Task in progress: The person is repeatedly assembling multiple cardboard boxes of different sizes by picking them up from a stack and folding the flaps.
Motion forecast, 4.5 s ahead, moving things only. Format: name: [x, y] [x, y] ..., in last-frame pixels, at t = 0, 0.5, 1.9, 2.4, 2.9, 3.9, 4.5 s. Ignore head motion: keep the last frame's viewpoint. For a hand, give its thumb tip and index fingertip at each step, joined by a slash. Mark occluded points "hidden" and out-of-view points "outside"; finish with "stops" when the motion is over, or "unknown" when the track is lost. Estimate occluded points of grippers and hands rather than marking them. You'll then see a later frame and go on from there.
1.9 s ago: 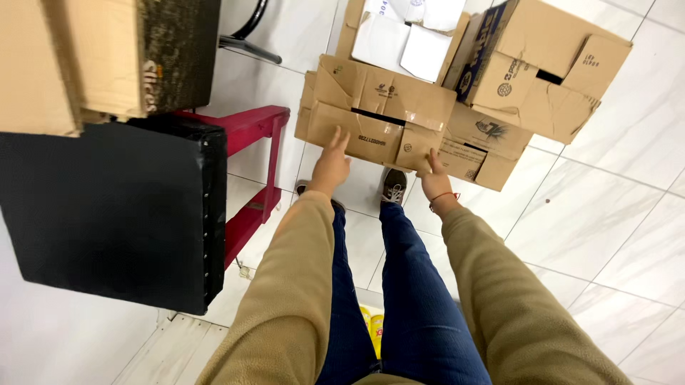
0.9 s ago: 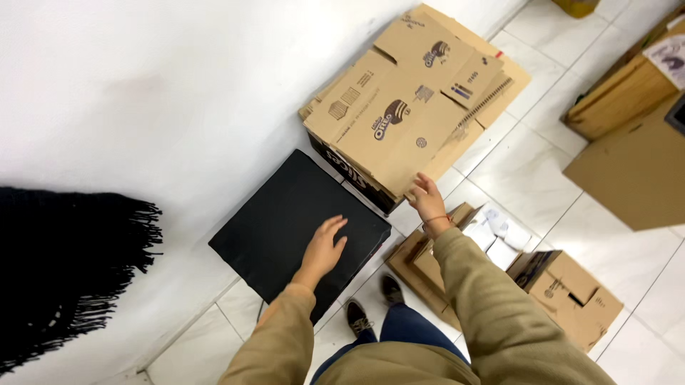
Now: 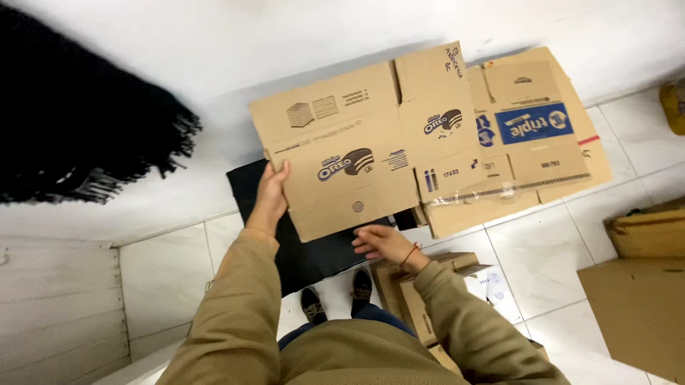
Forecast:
Oreo cardboard box: [369, 144] [255, 207] [280, 236] [284, 229] [277, 225] [283, 220] [282, 234]
left hand: [286, 158]/[286, 153] [191, 254]/[183, 240] [248, 238]/[229, 224] [245, 237]/[221, 230] [244, 231]/[221, 191] [175, 212]/[205, 199] [256, 257]/[244, 238]
right hand: [360, 231]/[356, 233] [358, 137]/[366, 133] [362, 230]/[363, 186] [321, 236]/[320, 211] [338, 202]/[328, 184] [400, 215]/[378, 211] [360, 247]/[365, 211]

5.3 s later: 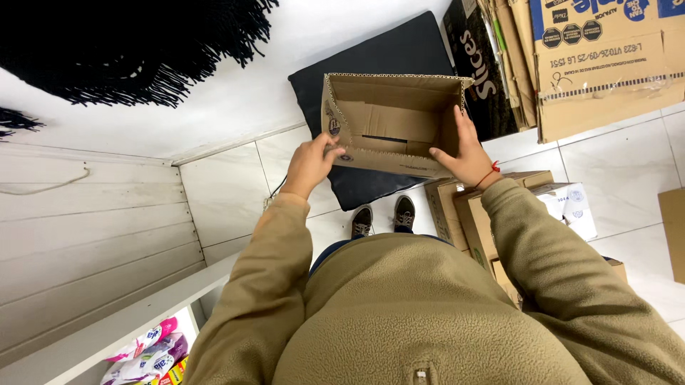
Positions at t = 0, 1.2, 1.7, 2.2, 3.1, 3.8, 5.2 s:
Oreo cardboard box: [393, 123] [385, 141] [386, 139] [386, 140] [405, 149] [497, 295] [517, 311]
left hand: [343, 149]/[333, 147] [344, 120]/[327, 101] [327, 115]/[323, 97] [319, 116]/[321, 98] [366, 111]/[354, 120] [512, 290]/[524, 247] [478, 277]/[489, 257]
right hand: [431, 152]/[455, 105] [438, 126]/[424, 111] [446, 119]/[429, 103] [448, 118]/[425, 103] [464, 143]/[472, 135] [559, 372]/[542, 347] [508, 313]/[525, 313]

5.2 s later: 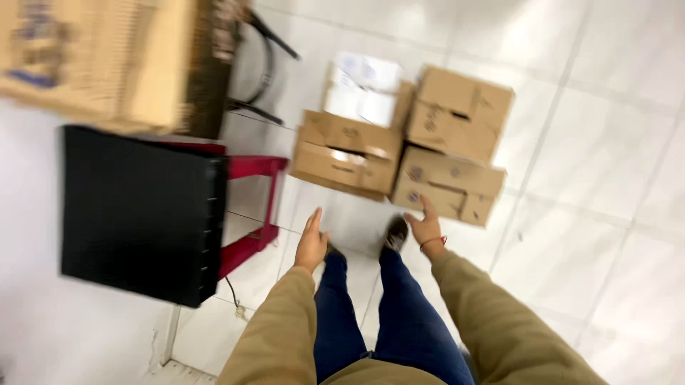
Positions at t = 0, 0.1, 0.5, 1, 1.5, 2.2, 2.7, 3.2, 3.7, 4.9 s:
cardboard box with blue Triple logo: [75, 53] [75, 53] [75, 53] outside outside outside outside outside outside outside
left hand: [328, 232]/[319, 208] [294, 240]/[283, 217] [147, 284]/[128, 265] [110, 235]/[98, 212] [47, 155]/[12, 134] [67, 320]/[75, 306] outside outside outside [65, 323]/[13, 293]
right hand: [405, 212]/[422, 192] [371, 202]/[384, 184] [201, 195]/[206, 172] [148, 45]/[171, 45] [107, 89]/[122, 74] [83, 308]/[53, 286] [133, 270]/[139, 261] [28, 259]/[14, 258] [65, 298]/[46, 287] outside

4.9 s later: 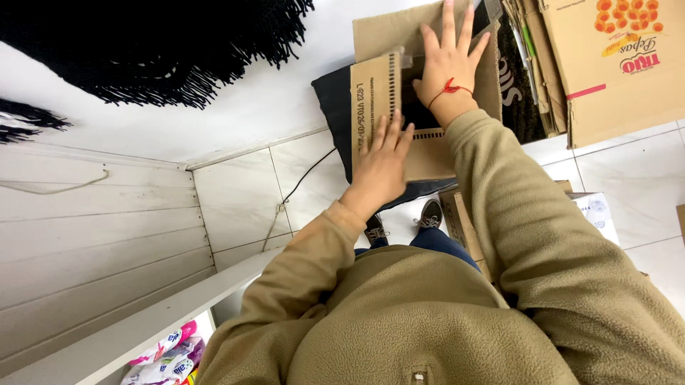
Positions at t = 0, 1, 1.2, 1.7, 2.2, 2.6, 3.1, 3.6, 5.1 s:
cardboard box with blue Triple logo: [423, 96] [420, 107] [423, 102] [418, 108] [409, 114] [397, 112] [423, 105] [443, 97] [419, 127]
left hand: [395, 172]/[411, 124] [451, 75]/[460, 39] [435, 74]/[440, 55] [450, 155]/[430, 128] [408, 187]/[411, 162] [415, 154]/[405, 118] [372, 158]/[348, 102] [333, 87]/[353, 78] [415, 135]/[374, 103]
right hand: [416, 82]/[424, 26] [520, 95]/[472, 85] [482, 123]/[473, 115] [466, 121]/[463, 108] [425, 116]/[422, 110] [409, 129]/[395, 81] [483, 127]/[497, 120] [554, 66]/[506, 64] [434, 178]/[425, 166]

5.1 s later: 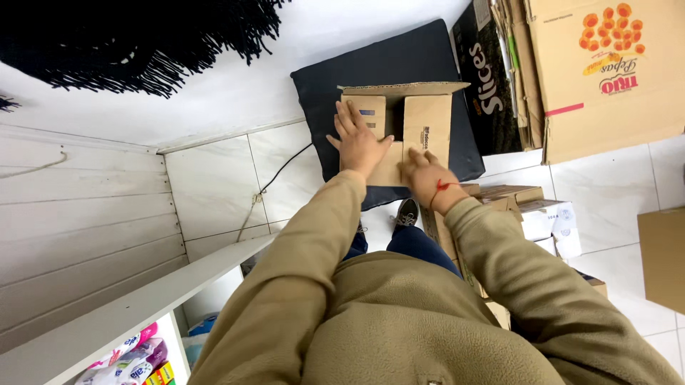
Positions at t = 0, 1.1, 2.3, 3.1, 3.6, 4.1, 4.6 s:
cardboard box with blue Triple logo: [396, 130] [392, 143] [439, 176] [512, 257] [537, 236] [548, 246] [548, 246]
left hand: [391, 139]/[350, 103] [379, 122]/[350, 92] [447, 158]/[431, 125] [565, 263]/[568, 226] [566, 240]/[579, 206] [546, 258]/[568, 232] [443, 235]/[457, 202]
right hand: [408, 182]/[401, 170] [399, 155]/[399, 123] [526, 206]/[503, 198] [614, 317]/[596, 314] [589, 282]/[607, 293] [560, 274]/[600, 276] [545, 169]/[557, 164]

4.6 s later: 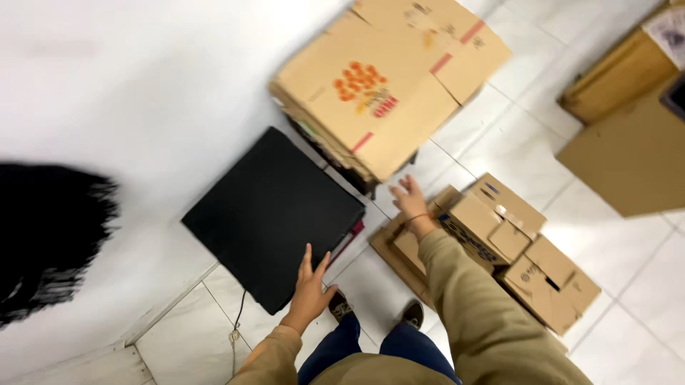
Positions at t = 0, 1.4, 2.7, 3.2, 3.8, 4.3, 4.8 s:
Trio Pepas cardboard box: [391, 80] [188, 167] [216, 207] [216, 192] [210, 181] [221, 184] [223, 180]
left hand: [336, 286]/[329, 252] [130, 281]/[116, 284] [114, 275]/[91, 283] [129, 247]/[116, 241] [136, 230]/[92, 219] [140, 244]/[137, 228] [128, 239]/[125, 228]
right hand: [391, 185]/[405, 174] [209, 144]/[171, 86] [228, 168]/[231, 174] [209, 225]/[210, 229] [192, 261]/[194, 239] [224, 284]/[222, 260] [260, 193]/[263, 150]

